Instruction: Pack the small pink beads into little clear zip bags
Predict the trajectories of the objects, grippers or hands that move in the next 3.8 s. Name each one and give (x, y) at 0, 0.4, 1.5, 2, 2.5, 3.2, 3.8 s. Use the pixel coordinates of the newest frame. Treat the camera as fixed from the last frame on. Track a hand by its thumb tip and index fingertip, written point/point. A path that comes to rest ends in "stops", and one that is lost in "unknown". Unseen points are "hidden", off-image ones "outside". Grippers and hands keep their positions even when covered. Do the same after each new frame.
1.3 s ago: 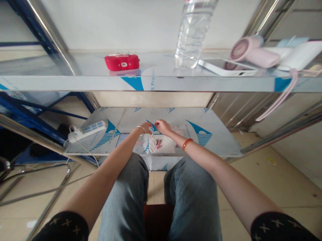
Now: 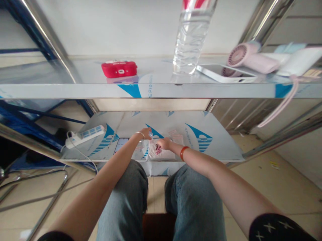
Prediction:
right hand: (160, 147)/(160, 147) (158, 136)/(159, 136) (151, 135)/(152, 131) unknown

